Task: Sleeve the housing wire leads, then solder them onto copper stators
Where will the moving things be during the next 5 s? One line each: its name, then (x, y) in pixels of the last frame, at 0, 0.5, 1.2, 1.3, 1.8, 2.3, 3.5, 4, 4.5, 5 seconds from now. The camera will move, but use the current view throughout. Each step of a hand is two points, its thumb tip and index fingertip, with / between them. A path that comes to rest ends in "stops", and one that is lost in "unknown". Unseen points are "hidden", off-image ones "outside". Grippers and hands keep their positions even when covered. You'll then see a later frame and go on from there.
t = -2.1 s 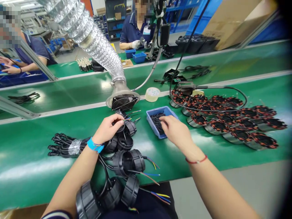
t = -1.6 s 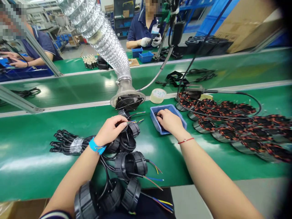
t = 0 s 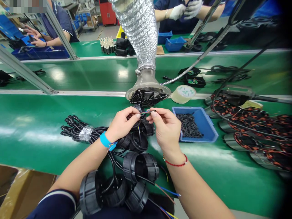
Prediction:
black round housing with wire leads: (134, 127) (135, 128) (135, 127) (134, 126) (134, 127) (135, 127) (133, 123) (131, 124) (122, 110) (122, 104)
small black sleeve tubes: (149, 112) (157, 110) (148, 115) (147, 115) (147, 115) (146, 115) (141, 112) (138, 113) hidden hidden
left hand: (140, 115)/(139, 118) (141, 117)/(140, 120) (141, 115)/(139, 118) (141, 115)/(138, 120) (137, 117)/(133, 122) (139, 117)/(134, 123) (134, 116)/(136, 117) (133, 115)/(134, 115) (127, 109)/(128, 105) (152, 113)/(154, 110)
right hand: (151, 112)/(150, 110) (158, 110)/(157, 108) (151, 115)/(148, 113) (153, 113)/(148, 111) (152, 117)/(147, 115) (151, 118)/(147, 116) (143, 111)/(141, 107) (139, 114)/(138, 109) unknown

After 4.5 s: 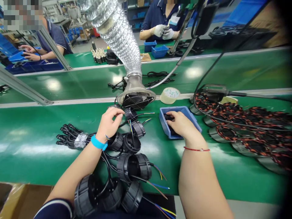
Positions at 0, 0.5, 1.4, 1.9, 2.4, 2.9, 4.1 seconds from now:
black round housing with wire leads: (130, 114) (131, 112) (133, 120) (133, 121) (130, 127) stops
small black sleeve tubes: hidden hidden (170, 112) (172, 111) (153, 114) (152, 115) (147, 114)
left hand: (119, 113)/(120, 109) (144, 116)/(146, 113) (141, 119)/(143, 118) (141, 118)/(144, 117) (142, 117)/(141, 120) stops

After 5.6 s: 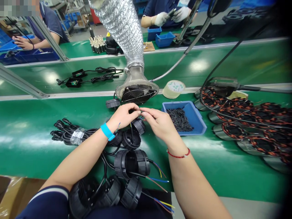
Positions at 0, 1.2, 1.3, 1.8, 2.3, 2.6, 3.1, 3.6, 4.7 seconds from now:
black round housing with wire leads: (127, 125) (129, 105) (113, 98) (114, 104) stops
black round housing with wire leads: (139, 125) (139, 125) (139, 125) (139, 125) (132, 114) (135, 120) (131, 121) (132, 123) (132, 124)
left hand: (139, 112)/(140, 113) (122, 98)/(125, 98) (104, 89)/(107, 87) (134, 113)/(129, 119) (131, 106)/(133, 105) (138, 109)/(137, 113) (129, 115)/(138, 104) (144, 112)/(143, 114) (147, 112)/(141, 115)
right hand: (143, 113)/(139, 111) (146, 109)/(151, 98) (164, 104)/(168, 94) (167, 116)/(167, 110) (168, 113)/(165, 110) (167, 114)/(166, 110) (171, 110)/(168, 110) (159, 108)/(158, 106) (154, 113)/(154, 112)

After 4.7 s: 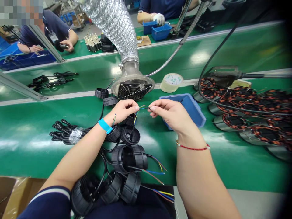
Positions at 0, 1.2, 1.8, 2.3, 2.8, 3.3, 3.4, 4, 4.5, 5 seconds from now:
small black sleeve tubes: (149, 108) (143, 103) (143, 105) (145, 107) (142, 110) (139, 108) (136, 104) (136, 106) (138, 106) (133, 99)
left hand: (142, 108)/(137, 111) (138, 105)/(136, 110) (138, 106)/(135, 110) (140, 108)/(136, 112) (140, 110)/(137, 113) (135, 107)/(136, 109) (130, 108)/(136, 107) (132, 110)/(135, 112) (133, 111)/(134, 112) (128, 105)/(128, 105)
right hand: (149, 108)/(149, 108) (144, 102)/(145, 101) (146, 106)/(144, 106) (146, 103)/(146, 106) (142, 108)/(143, 110) (142, 105)/(144, 111) (143, 103)/(144, 108) (135, 104)/(137, 107) (141, 101)/(143, 104) (137, 104)/(139, 103)

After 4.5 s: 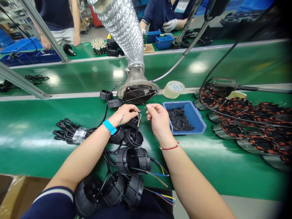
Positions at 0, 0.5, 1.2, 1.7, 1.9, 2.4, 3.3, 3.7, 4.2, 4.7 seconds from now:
black round housing with wire leads: (132, 122) (130, 118) (92, 102) stops
black round housing with wire leads: (117, 136) (117, 136) (117, 136) (115, 132) (120, 129) (119, 131) (118, 131) (118, 132) hidden hidden
small black sleeve tubes: (143, 109) (139, 102) hidden hidden hidden hidden hidden hidden hidden hidden
small black sleeve tubes: hidden hidden hidden hidden hidden (142, 112) (138, 112) (140, 113) (137, 116) (135, 115)
left hand: (137, 114)/(139, 115) (134, 108)/(134, 108) (116, 92)/(118, 100) (123, 120)/(123, 122) (133, 114)/(133, 116) (133, 118)/(134, 120) (131, 116)/(133, 117) (132, 118)/(132, 121) (132, 119)/(132, 122) (132, 117)/(133, 119)
right hand: (147, 105)/(149, 108) (143, 107)/(144, 107) (167, 114)/(167, 112) (169, 112)/(167, 114) (172, 109)/(172, 111) (144, 112)/(146, 111) (139, 113)/(140, 113) (141, 111)/(142, 112) (138, 113)/(137, 116) (169, 114)/(168, 112)

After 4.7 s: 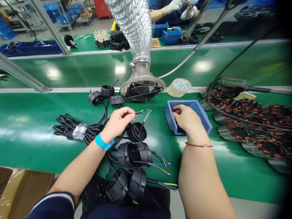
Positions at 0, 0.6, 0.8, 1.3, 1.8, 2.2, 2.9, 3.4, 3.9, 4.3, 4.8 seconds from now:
black round housing with wire leads: hidden hidden hidden (120, 133) (123, 124) (108, 105) (108, 112) stops
small black sleeve tubes: (139, 113) (140, 115) (140, 116) (138, 116) (133, 117) hidden hidden hidden hidden hidden hidden
small black sleeve tubes: hidden hidden hidden hidden hidden hidden hidden hidden (155, 112) (150, 115) (146, 121)
left hand: (135, 115)/(135, 117) (135, 118)/(135, 121) (135, 118)/(134, 122) (136, 117)/(138, 119) (129, 118)/(130, 120) (103, 98)/(101, 94) (141, 132)/(146, 132) (141, 120)/(144, 123) (143, 122)/(142, 124) stops
right hand: (173, 112)/(172, 111) (156, 109)/(154, 109) (147, 114)/(145, 114) (142, 116)/(139, 118) (136, 119)/(134, 119) (170, 102)/(174, 95) (171, 112)/(169, 110) (176, 107)/(174, 106) (155, 111)/(153, 109) (150, 114)/(149, 114) (146, 122)/(148, 124)

